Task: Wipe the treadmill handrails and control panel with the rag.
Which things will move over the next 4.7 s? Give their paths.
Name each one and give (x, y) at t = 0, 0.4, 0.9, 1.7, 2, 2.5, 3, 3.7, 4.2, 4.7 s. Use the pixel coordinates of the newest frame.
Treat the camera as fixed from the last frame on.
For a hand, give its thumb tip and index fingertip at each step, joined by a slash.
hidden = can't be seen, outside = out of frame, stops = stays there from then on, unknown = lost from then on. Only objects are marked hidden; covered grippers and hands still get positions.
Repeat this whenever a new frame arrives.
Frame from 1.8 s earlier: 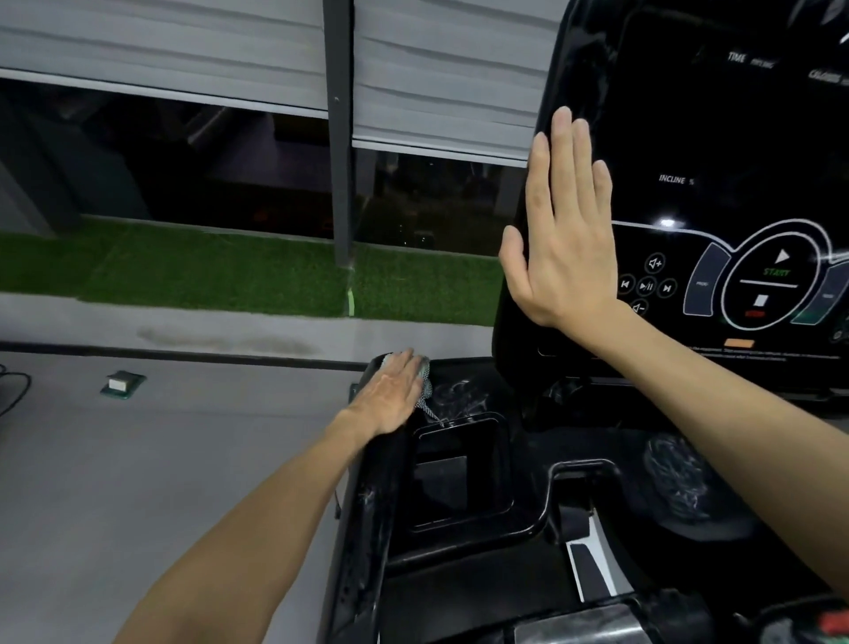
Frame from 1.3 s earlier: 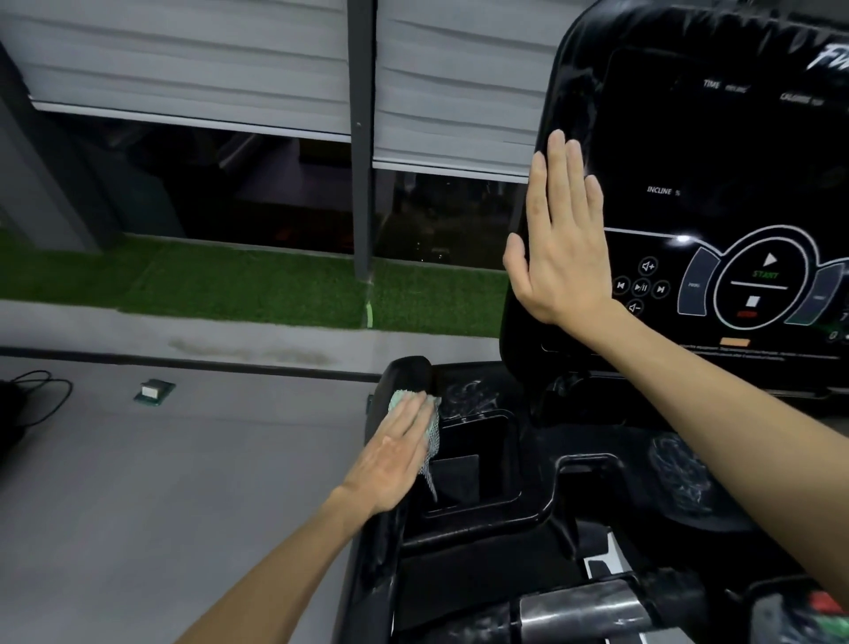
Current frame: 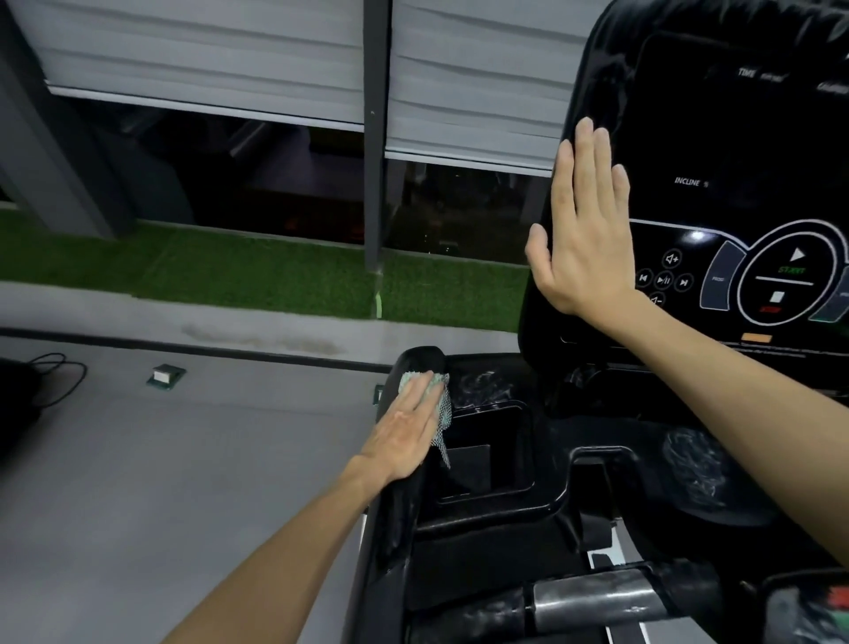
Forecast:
green and white patterned rag: (432, 402) (417, 475) (423, 449) (419, 478) (418, 456) (416, 512) (425, 464) (422, 476) (415, 503) (436, 478)
left hand: (433, 407)/(436, 373) (424, 494)/(426, 446) (435, 461)/(423, 415) (425, 500)/(416, 441) (421, 468)/(415, 422) (428, 541)/(421, 477) (435, 473)/(422, 426) (432, 488)/(419, 437) (425, 528)/(419, 469) (458, 499)/(445, 467)
right hand: (543, 220)/(574, 138) (542, 221)/(572, 139) (542, 223)/(572, 142) (562, 403)/(549, 345) (593, 478)/(574, 453) (574, 502)/(569, 511) (556, 505)/(551, 463) (551, 502)/(554, 451) stops

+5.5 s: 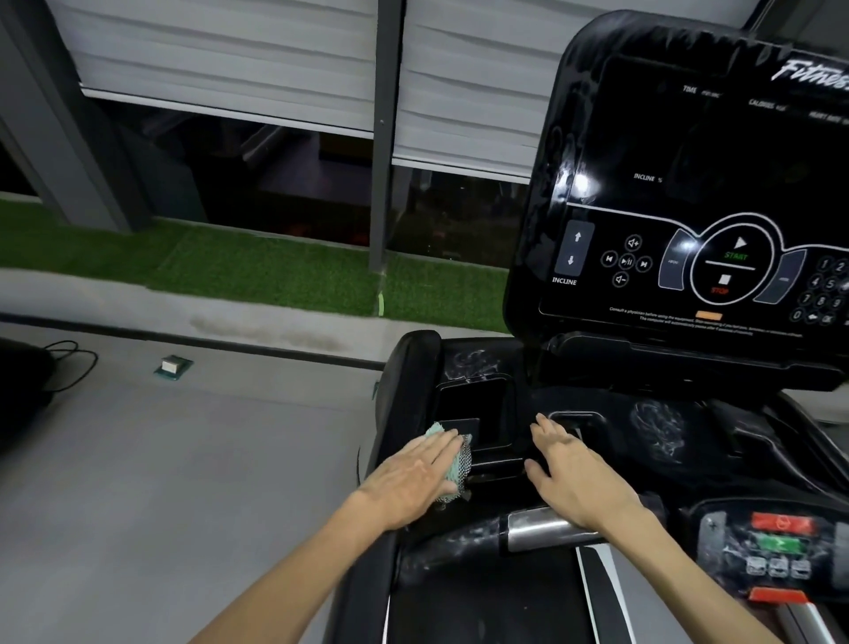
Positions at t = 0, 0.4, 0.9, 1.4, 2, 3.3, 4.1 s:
green and white patterned rag: (452, 459) (506, 450) (446, 423) (431, 416) (407, 490) (430, 466) (452, 352)
left hand: (457, 478)/(462, 426) (516, 469)/(509, 416) (438, 409)/(459, 380) (403, 420)/(438, 397) (388, 507)/(417, 479) (424, 488)/(436, 448) (449, 347)/(445, 336)
right hand: (526, 454)/(530, 416) (527, 451)/(530, 413) (531, 452)/(533, 414) (531, 454)/(533, 415) (532, 457)/(533, 420) (527, 455)/(523, 417) (503, 263)/(507, 225)

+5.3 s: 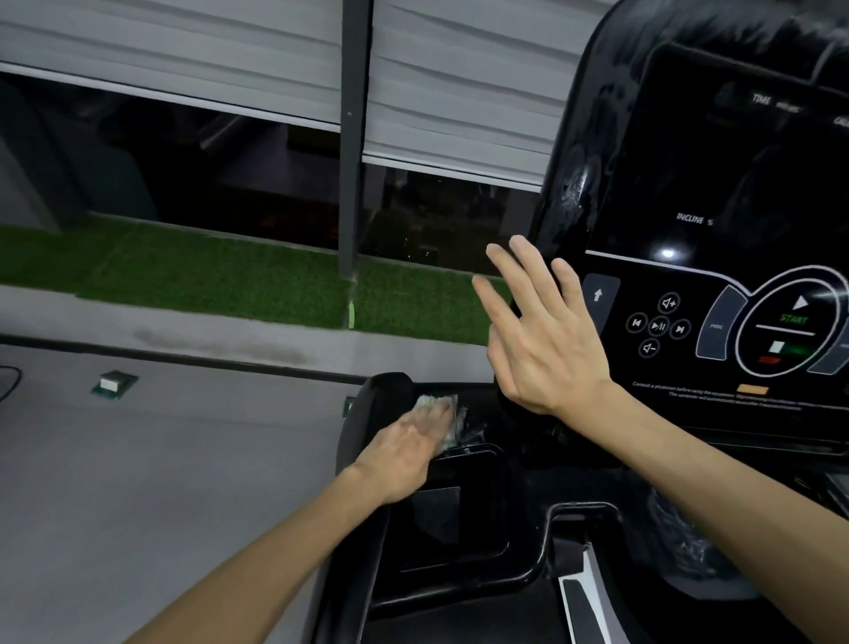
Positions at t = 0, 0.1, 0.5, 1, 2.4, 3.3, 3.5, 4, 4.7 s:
green and white patterned rag: (442, 418) (439, 442) (461, 405) (464, 443) (460, 401) (490, 430) (492, 434) (468, 430) (504, 466)
left hand: (425, 433)/(451, 389) (417, 467)/(445, 418) (445, 401)/(466, 363) (434, 456)/(476, 413) (438, 402)/(460, 373) (472, 441)/(501, 398) (479, 438)/(505, 398) (456, 440)/(475, 396) (481, 477)/(513, 422)

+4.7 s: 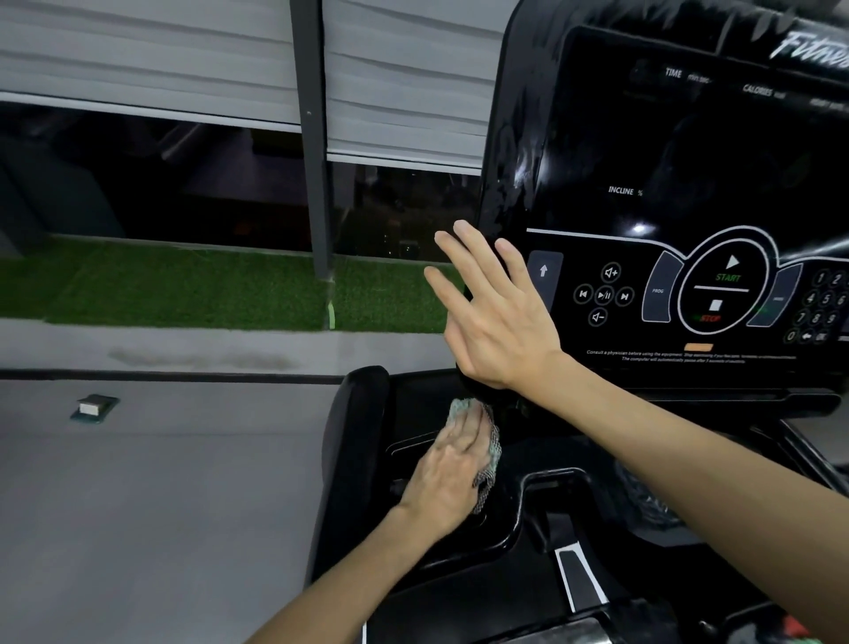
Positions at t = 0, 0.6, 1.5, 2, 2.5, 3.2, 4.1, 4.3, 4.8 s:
green and white patterned rag: (479, 444) (482, 442) (511, 501) (523, 497) (471, 540) (487, 517) (456, 546) (403, 558) (491, 528)
left hand: (458, 456)/(484, 401) (484, 455)/(485, 403) (508, 520)/(528, 475) (517, 513)/(537, 467) (465, 558)/(485, 511) (482, 517)/(490, 471) (452, 555)/(465, 527) (399, 570)/(414, 545) (488, 551)/(503, 503)

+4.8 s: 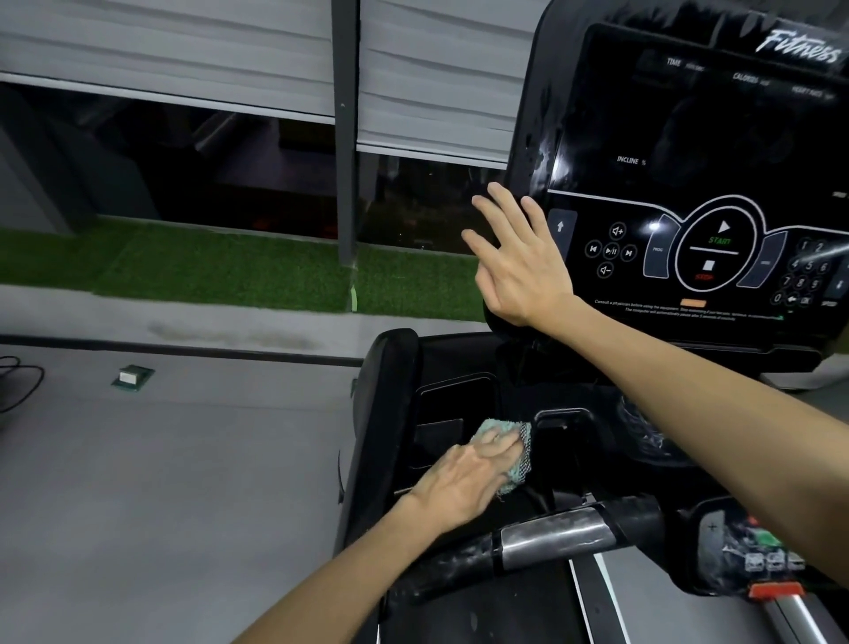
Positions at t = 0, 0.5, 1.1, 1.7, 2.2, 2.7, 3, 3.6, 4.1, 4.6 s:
green and white patterned rag: (507, 450) (430, 474) (550, 402) (583, 417) (540, 404) (505, 454) (439, 469) (472, 391) (585, 312) (685, 353)
left hand: (504, 467)/(518, 431) (428, 494)/(441, 467) (547, 414)/(562, 384) (565, 427)/(586, 416) (539, 423)/(552, 392) (497, 482)/(514, 442) (454, 492)/(448, 450) (480, 385)/(475, 381) (588, 287)/(586, 286) (684, 323)/(661, 336)
right hand: (485, 259)/(478, 232) (484, 259)/(477, 232) (483, 260)/(477, 235) (484, 258)/(478, 234) (483, 259)/(478, 235) (481, 258)/(481, 238) (483, 259)/(483, 236) (530, 291)/(512, 256) (617, 319)/(596, 301) (683, 371)/(676, 351)

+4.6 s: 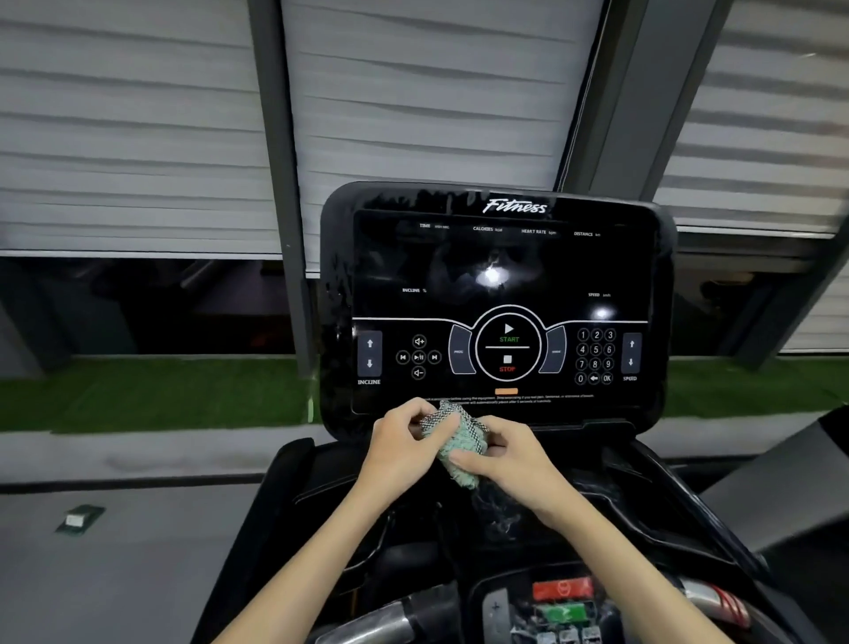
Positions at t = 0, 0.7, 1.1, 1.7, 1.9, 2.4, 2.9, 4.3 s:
green and white patterned rag: (458, 440) (480, 475) (426, 503) (432, 509) (411, 514) (404, 513) (443, 495) (448, 493)
left hand: (455, 414)/(444, 426) (436, 401)/(429, 363) (448, 410)/(452, 372) (454, 401)/(467, 365) stops
right hand: (450, 456)/(453, 439) (489, 478)/(471, 452) (461, 525)/(436, 501) (471, 521)/(439, 511) (449, 517)/(421, 520) (425, 512)/(419, 525) (463, 488)/(428, 476) (467, 484)/(434, 463)

